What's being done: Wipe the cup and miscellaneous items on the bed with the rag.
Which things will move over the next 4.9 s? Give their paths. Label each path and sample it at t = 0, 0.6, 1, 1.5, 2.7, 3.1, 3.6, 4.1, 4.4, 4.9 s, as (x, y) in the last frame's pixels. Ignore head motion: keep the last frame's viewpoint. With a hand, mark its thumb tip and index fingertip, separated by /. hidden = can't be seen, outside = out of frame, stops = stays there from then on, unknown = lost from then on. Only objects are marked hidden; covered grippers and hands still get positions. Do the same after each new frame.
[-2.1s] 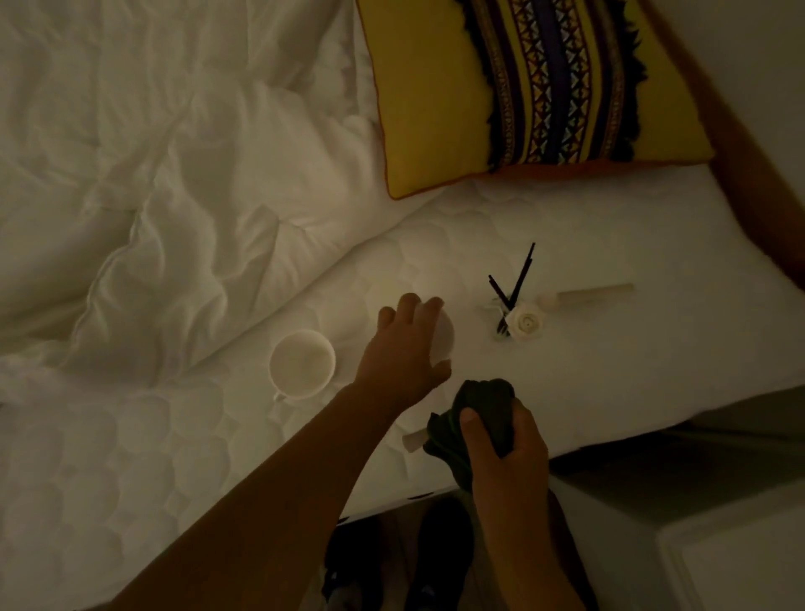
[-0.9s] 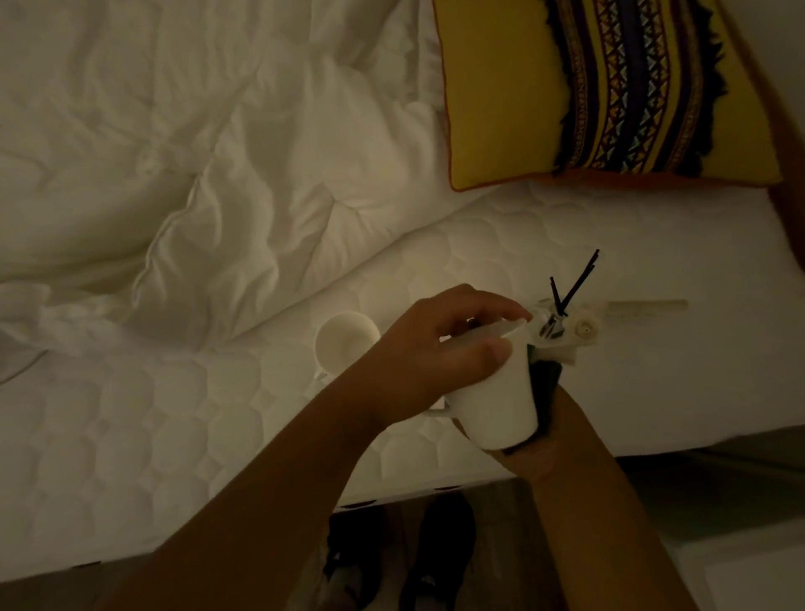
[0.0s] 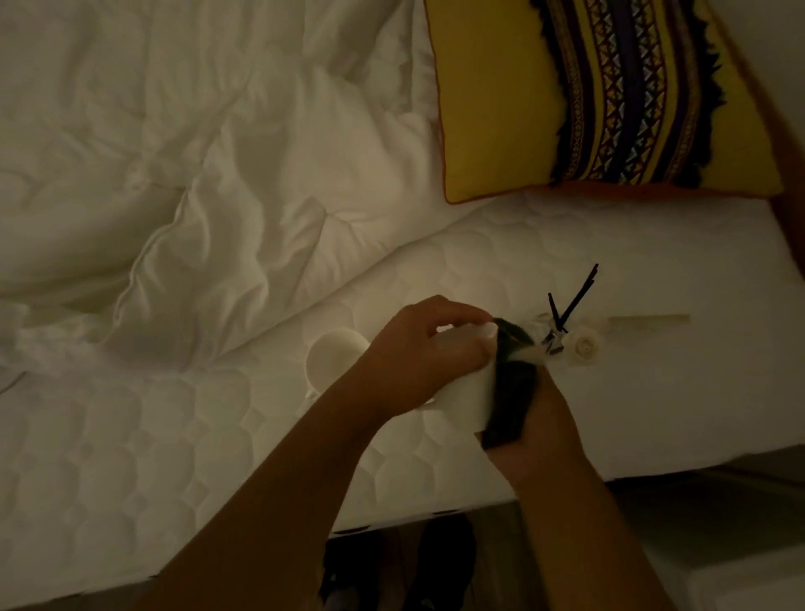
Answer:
dark green rag: (511, 384) (485, 380) (472, 403) (503, 410) (588, 438) (634, 387) (633, 400) (642, 395) (632, 400) (645, 391)
white cup: (462, 378) (444, 373) (451, 361) (450, 346) (437, 351) stops
reed diffuser with white rose: (566, 339) (566, 339) (566, 339) (566, 339) (566, 344) (583, 343) (619, 377) (589, 344) (591, 330) (625, 358)
left hand: (496, 333)/(506, 320) (481, 333)/(490, 339) (477, 328)/(469, 328) (476, 373)/(464, 312) (566, 337)/(571, 330) (590, 354)/(589, 360) (630, 394)/(636, 375) (612, 362)/(597, 354) (616, 344)/(601, 346) (635, 379)/(644, 355)
right hand: (510, 337)/(481, 330) (496, 353)/(507, 336) (444, 415)/(472, 384) (485, 409)/(502, 402) (584, 424)/(595, 408) (618, 380)/(632, 363) (613, 343)/(591, 338) (634, 380)/(670, 364) (583, 395)/(629, 372) (628, 336)/(604, 318)

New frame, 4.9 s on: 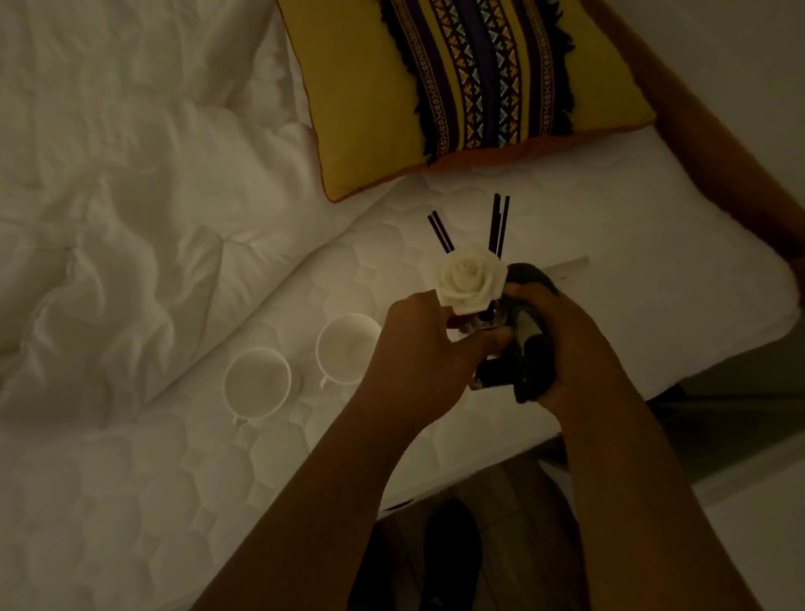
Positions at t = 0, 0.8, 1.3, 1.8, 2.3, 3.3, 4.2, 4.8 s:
dark green rag: (532, 340) (529, 332) (484, 354) (489, 398) (541, 385) (612, 327) (580, 321) (589, 317)
reed diffuser with white rose: (478, 312) (463, 295) (440, 305) (443, 310) stops
small white sign: (565, 270) (565, 270) (565, 270) (565, 270) (565, 270) (555, 309) (540, 365) (551, 380)
left hand: (504, 331)/(497, 305) (487, 309)/(482, 305) (459, 312)/(454, 313) (446, 306)/(447, 296) (462, 356)/(423, 328) (539, 319)/(545, 321) (526, 358)/(541, 351) (524, 368)/(540, 363)
right hand: (501, 291)/(485, 278) (515, 321)/(539, 305) (480, 344)/(489, 334) (482, 375)/(501, 362) (531, 369)/(543, 354) (592, 329)/(610, 306) (558, 321)/(580, 315) (576, 320)/(596, 315)

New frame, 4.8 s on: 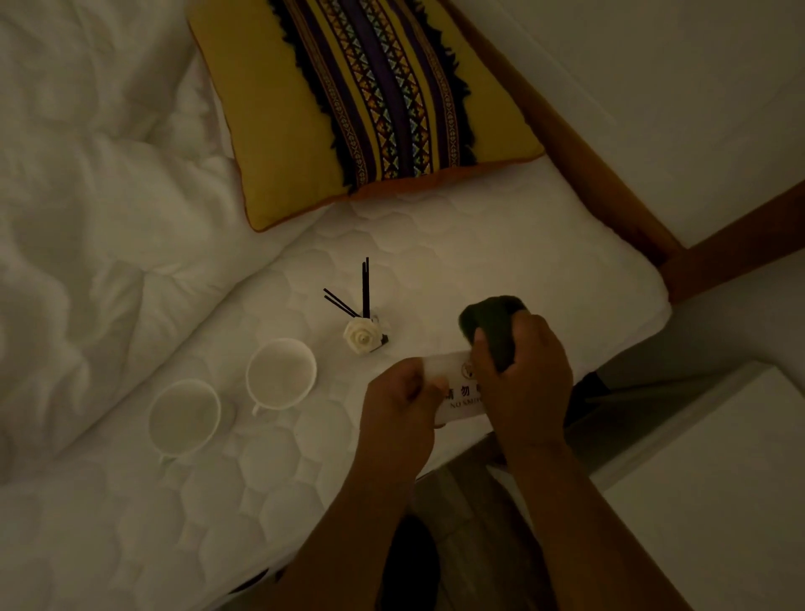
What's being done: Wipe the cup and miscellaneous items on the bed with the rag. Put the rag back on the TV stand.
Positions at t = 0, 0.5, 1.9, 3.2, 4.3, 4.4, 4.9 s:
dark green rag: (491, 325) (431, 356) (540, 381) hidden hidden hidden hidden
small white sign: (459, 384) (443, 431) (469, 281) hidden hidden hidden hidden
left hand: (438, 375)/(451, 370) (432, 401)/(449, 405) (451, 293)/(450, 281) unknown
right hand: (478, 328)/(498, 323) (416, 354)/(433, 347) (540, 370)/(558, 363) unknown

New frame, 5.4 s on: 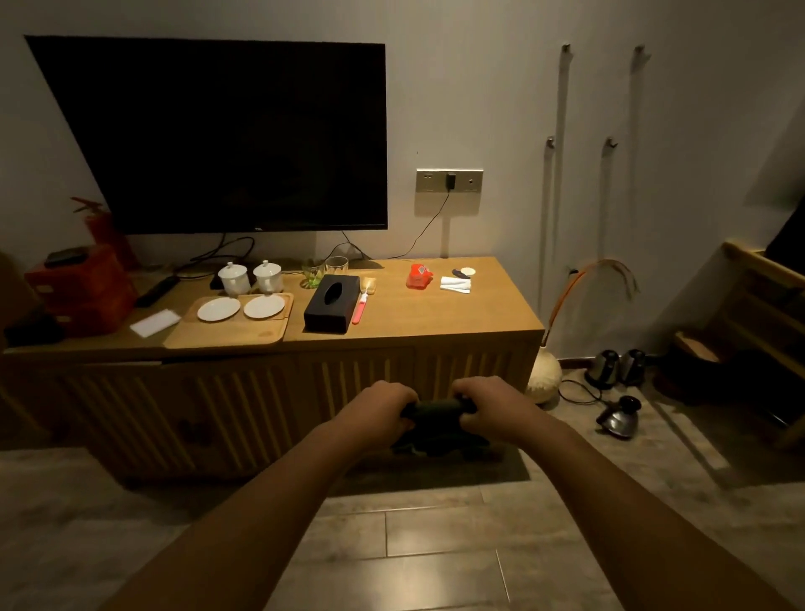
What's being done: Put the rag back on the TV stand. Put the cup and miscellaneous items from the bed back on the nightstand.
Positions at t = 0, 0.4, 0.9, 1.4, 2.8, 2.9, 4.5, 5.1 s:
dark green rag: (436, 426) (434, 323) (426, 295) (419, 315) hidden hidden hidden hidden
left hand: (412, 421)/(423, 411) (415, 321)/(420, 317) (412, 291)/(410, 292) (406, 311)/(399, 308) outside outside unknown
right hand: (456, 419)/(449, 411) (449, 315)/(443, 313) (440, 291)/(439, 291) (431, 308)/(435, 306) outside outside unknown

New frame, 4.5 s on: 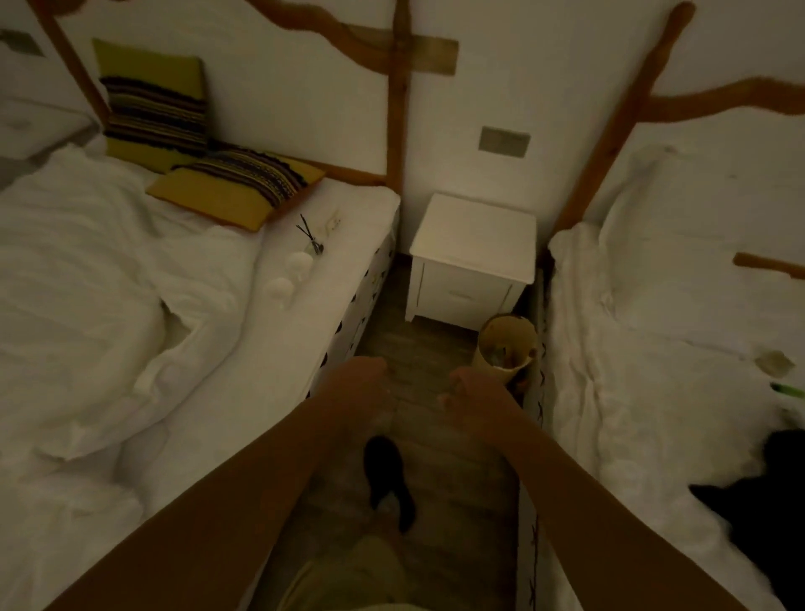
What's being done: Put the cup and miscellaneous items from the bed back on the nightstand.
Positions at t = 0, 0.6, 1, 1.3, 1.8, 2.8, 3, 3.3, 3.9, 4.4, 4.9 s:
white cup: hidden (298, 261) (298, 261) (298, 261) (301, 269) (467, 205) (475, 201) stops
white cup: (280, 291) (280, 291) (280, 291) (280, 291) (283, 292) (437, 206) (448, 199) (453, 198) stops
left hand: (383, 385)/(376, 378) (323, 254)/(310, 248) (301, 260)/(283, 265) (301, 272)/(271, 272) (298, 292)/(271, 278) (440, 215)/(440, 195) (448, 207)/(453, 190) (452, 205)/(459, 189) (449, 200)/(443, 178) (380, 225)/(368, 217) (326, 259)/(303, 256)
right hand: (442, 395)/(451, 383) (351, 244)/(351, 232) (322, 240)/(313, 229) (311, 254)/(295, 240) (310, 281)/(288, 262) (457, 213)/(472, 194) (464, 207)/(482, 190) (465, 203)/(484, 188) (463, 199)/(480, 184) (379, 214)/(382, 208) (339, 223)/(338, 204)

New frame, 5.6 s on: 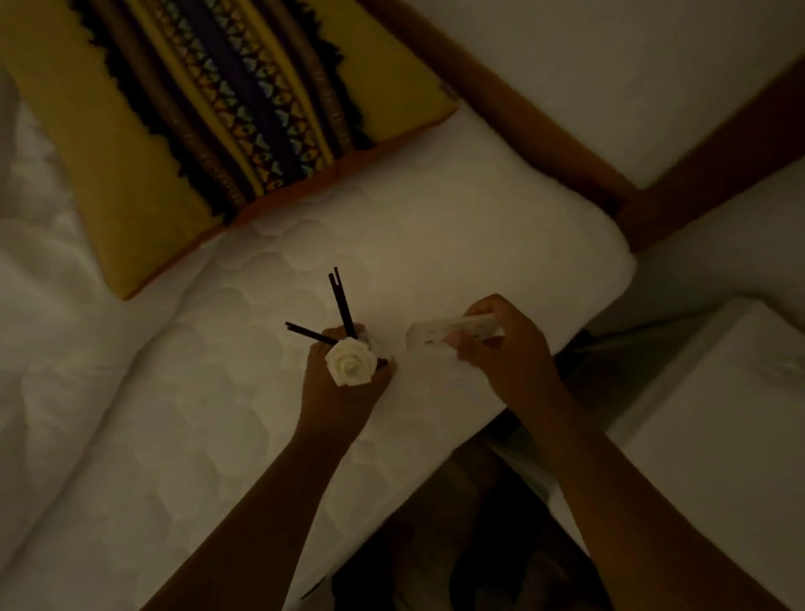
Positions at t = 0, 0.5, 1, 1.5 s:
reed diffuser with white rose: (355, 358) (727, 472) outside outside
small white sign: (455, 333) outside outside outside
left hand: (394, 364)/(371, 332) (741, 515)/(754, 477) outside outside
right hand: (446, 331)/(466, 327) outside outside outside

